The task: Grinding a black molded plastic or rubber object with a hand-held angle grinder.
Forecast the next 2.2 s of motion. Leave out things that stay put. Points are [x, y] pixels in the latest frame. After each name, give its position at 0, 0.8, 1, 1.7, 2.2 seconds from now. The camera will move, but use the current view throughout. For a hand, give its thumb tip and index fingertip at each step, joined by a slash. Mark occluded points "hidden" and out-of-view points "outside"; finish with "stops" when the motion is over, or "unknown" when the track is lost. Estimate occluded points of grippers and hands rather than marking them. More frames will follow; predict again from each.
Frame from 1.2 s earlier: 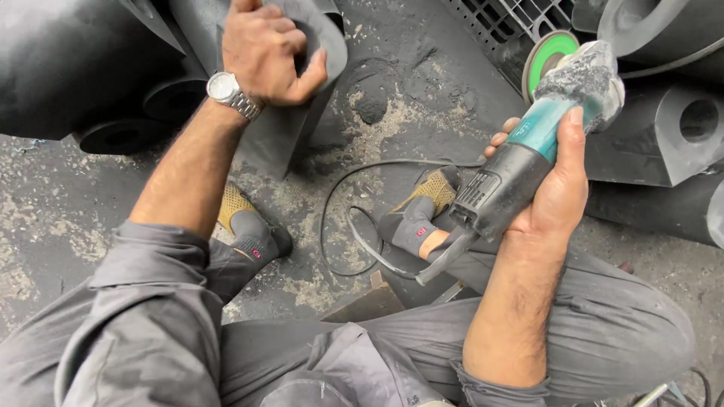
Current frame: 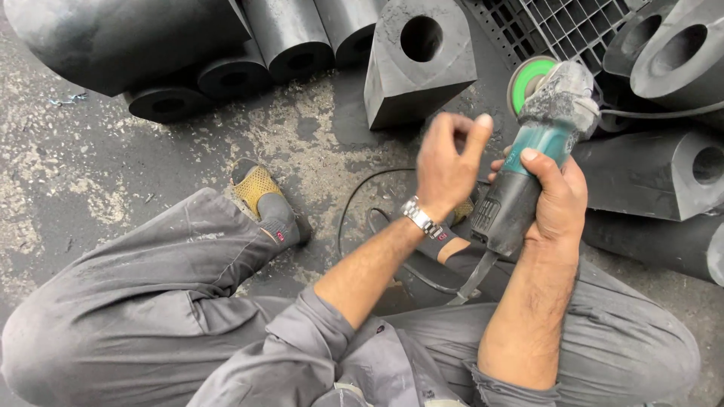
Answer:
teal angle grinder with green disc: [539, 145] [477, 138] [477, 134] [473, 124] [483, 127]
left hand: [490, 125]/[471, 130] [469, 165]/[483, 171] [468, 161]/[483, 169] [461, 153]/[482, 160] [468, 157]/[491, 164]
right hand: [529, 156]/[519, 148] [466, 130]/[467, 136] [466, 124]/[467, 130] [456, 115]/[463, 122] [462, 117]/[474, 122]

